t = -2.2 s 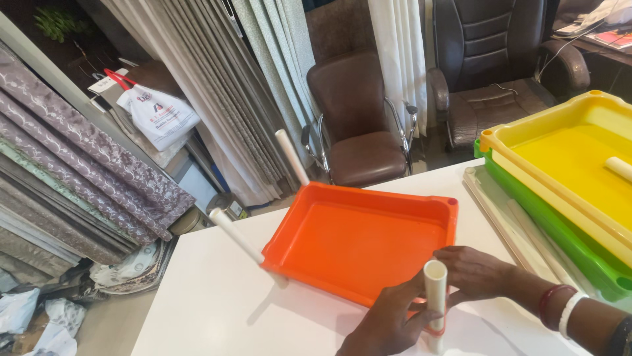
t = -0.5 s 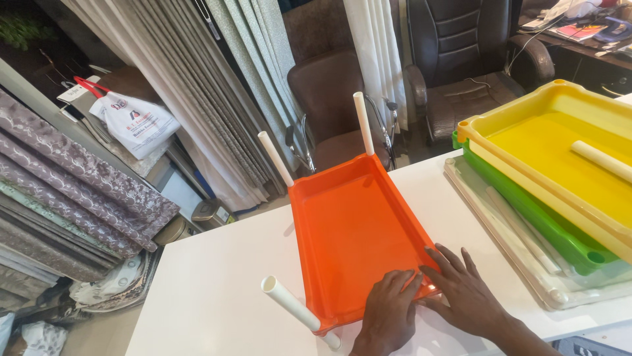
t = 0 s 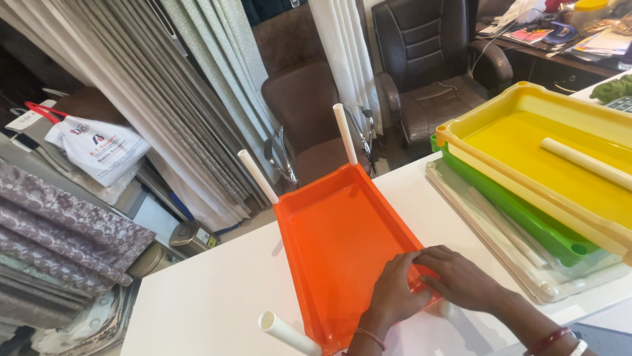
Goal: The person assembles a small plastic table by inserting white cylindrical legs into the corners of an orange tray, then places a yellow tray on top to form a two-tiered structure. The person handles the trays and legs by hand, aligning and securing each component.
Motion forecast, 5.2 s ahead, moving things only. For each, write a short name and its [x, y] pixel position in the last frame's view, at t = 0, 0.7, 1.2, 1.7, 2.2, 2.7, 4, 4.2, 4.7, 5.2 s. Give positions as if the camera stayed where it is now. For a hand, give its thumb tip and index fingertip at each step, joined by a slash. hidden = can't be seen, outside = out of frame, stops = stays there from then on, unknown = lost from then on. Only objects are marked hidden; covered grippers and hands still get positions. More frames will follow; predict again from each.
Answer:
white cylindrical leg: [591, 164] [587, 158] [516, 141] [435, 220] [460, 235] [467, 246] [451, 255] stops
left hand: [429, 292]/[418, 259] [433, 248]/[424, 232] [441, 216]/[431, 210] [445, 231]/[428, 227] [462, 248]/[436, 231] [457, 256]/[440, 248] [462, 232]/[434, 221] [456, 231]/[440, 216] [454, 231]/[431, 225] [462, 225]/[429, 209]
right hand: [422, 280]/[414, 261] [599, 190]/[597, 162] [519, 188]/[515, 162] [433, 265]/[418, 250] [445, 276]/[422, 248] [445, 271]/[433, 264] [432, 273]/[430, 259] stops

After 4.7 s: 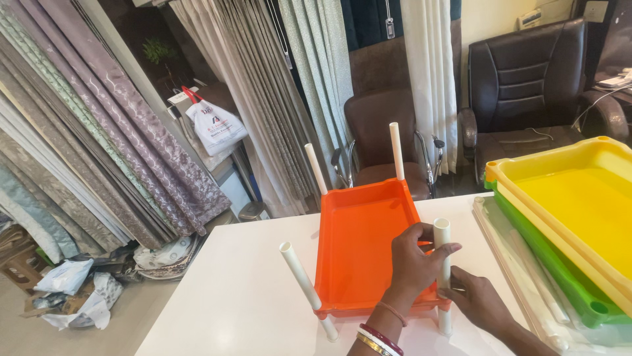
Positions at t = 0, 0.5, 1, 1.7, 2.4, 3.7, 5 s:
yellow plastic tray: [580, 208] [580, 208] [580, 208] [580, 208] [580, 208] outside outside
left hand: [458, 247]/[441, 238] [464, 241]/[442, 223] [453, 240]/[447, 223] [454, 242]/[458, 233] [470, 249]/[450, 241] [577, 250]/[560, 225] [514, 204]/[478, 196]
right hand: [440, 290]/[444, 281] [443, 293]/[444, 280] [441, 296]/[442, 276] [444, 298]/[441, 280] [443, 298]/[451, 286] outside outside

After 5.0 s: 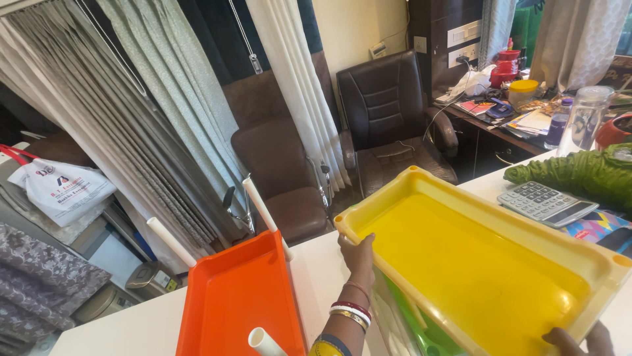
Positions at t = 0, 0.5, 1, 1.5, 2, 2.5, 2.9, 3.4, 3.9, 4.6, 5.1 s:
yellow plastic tray: [474, 265] [463, 198] [366, 197] [218, 216] [42, 253] [118, 231] [117, 261] [129, 304] [137, 298] [138, 293] [175, 282]
left hand: [371, 235]/[344, 230] [318, 183]/[304, 181] [124, 224]/[187, 208] [39, 327]/[88, 279] [110, 326]/[73, 288] [62, 297]/outside [60, 338]/[43, 310] outside outside outside outside/[141, 352]

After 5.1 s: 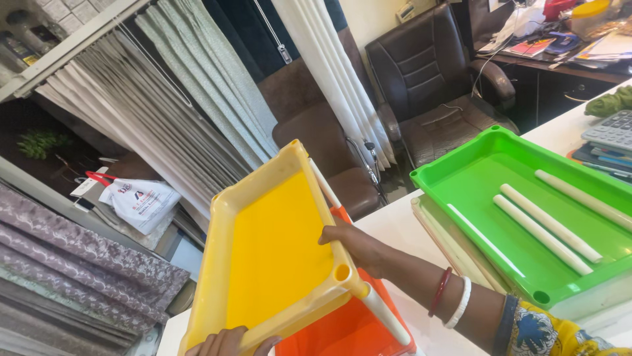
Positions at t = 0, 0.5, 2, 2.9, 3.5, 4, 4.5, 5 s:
left hand: [272, 339]/[243, 325] [270, 340]/[238, 325] [350, 285]/[341, 258] [352, 281]/[341, 255] [354, 279]/[343, 254] [355, 277]/[346, 253] [359, 275]/[348, 249] [358, 274]/[349, 247]
right hand: [322, 239]/[316, 223] [323, 240]/[317, 231] [367, 305]/[368, 293] [365, 301]/[368, 284] [369, 301]/[373, 287] [372, 298]/[372, 283] [381, 293]/[370, 282] [379, 294]/[367, 281]

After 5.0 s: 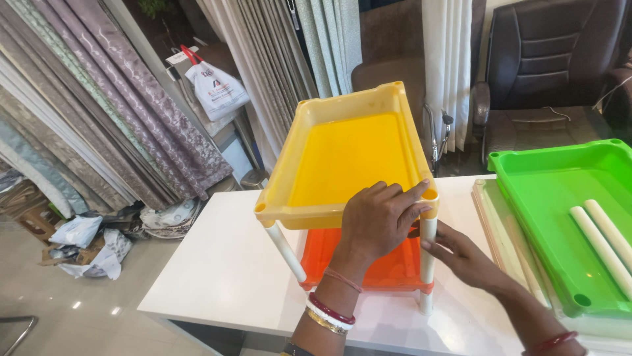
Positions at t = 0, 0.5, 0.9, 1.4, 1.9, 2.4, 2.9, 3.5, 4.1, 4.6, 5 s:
orange plastic tray: [363, 255] [363, 255] [363, 255] [363, 255] [363, 255] [363, 255] [363, 255] [385, 247] [385, 233] [391, 230] [375, 228]
yellow plastic tray: [351, 160] [346, 161] [345, 163] [343, 164] [341, 162] [340, 164] [339, 161] [370, 155] [375, 148] [379, 153] [370, 153]
white cylindrical leg: [428, 251] [428, 248] [431, 251] [429, 253] [432, 250] [433, 252] [429, 248] [465, 216] [477, 189] [477, 193] [464, 181]
white cylindrical leg: [286, 254] [286, 254] [286, 254] [286, 254] [286, 254] [286, 254] [286, 254] [329, 271] [381, 261] [388, 265] [403, 262]
left hand: [428, 208]/[428, 183] [427, 205]/[426, 180] [428, 207]/[428, 183] [429, 208]/[427, 185] [428, 207]/[427, 184] [429, 209]/[427, 185] [349, 218]/[336, 201] [367, 213]/[358, 213] [418, 195]/[421, 181] [400, 210]/[372, 218] [408, 198]/[387, 215]
right hand: [424, 243]/[415, 229] [421, 243]/[430, 232] [427, 251]/[424, 238] [416, 253]/[424, 245] [419, 258]/[434, 255] [423, 269]/[433, 264] [422, 271]/[438, 252] [462, 236]/[473, 224] [426, 242]/[445, 226] [381, 270]/[389, 263] [399, 270]/[402, 261]

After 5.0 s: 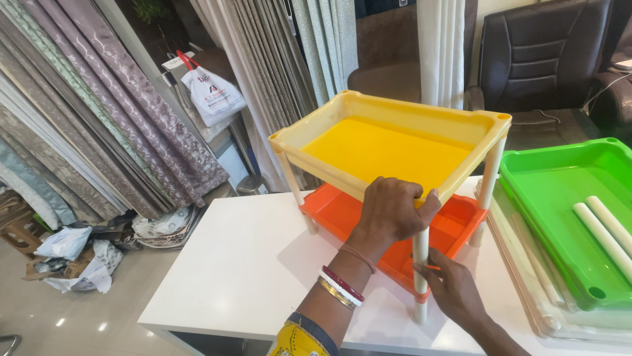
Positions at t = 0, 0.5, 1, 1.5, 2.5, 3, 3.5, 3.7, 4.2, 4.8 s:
orange plastic tray: [393, 225] [362, 239] [366, 233] [371, 233] stops
yellow plastic tray: [387, 150] [364, 159] [363, 154] [362, 156] [365, 152] stops
white cylindrical leg: [421, 260] [450, 252] [451, 243] stops
left hand: [433, 193]/[411, 211] [469, 177]/[441, 197] [469, 169]/[446, 186] [470, 164]/[450, 180] [474, 165]/[452, 181] [474, 165]/[452, 180] [474, 163]/[452, 180] [475, 163]/[453, 180] [442, 174]/[416, 170] [395, 187]/[400, 172]
right hand: [418, 267]/[420, 259] [451, 256]/[448, 249] [445, 246]/[452, 239] [446, 244]/[452, 238] [448, 235]/[449, 229] [449, 231]/[454, 225] [449, 229]/[461, 221] [448, 229]/[459, 221] [450, 229]/[463, 209] [454, 192]/[421, 173]

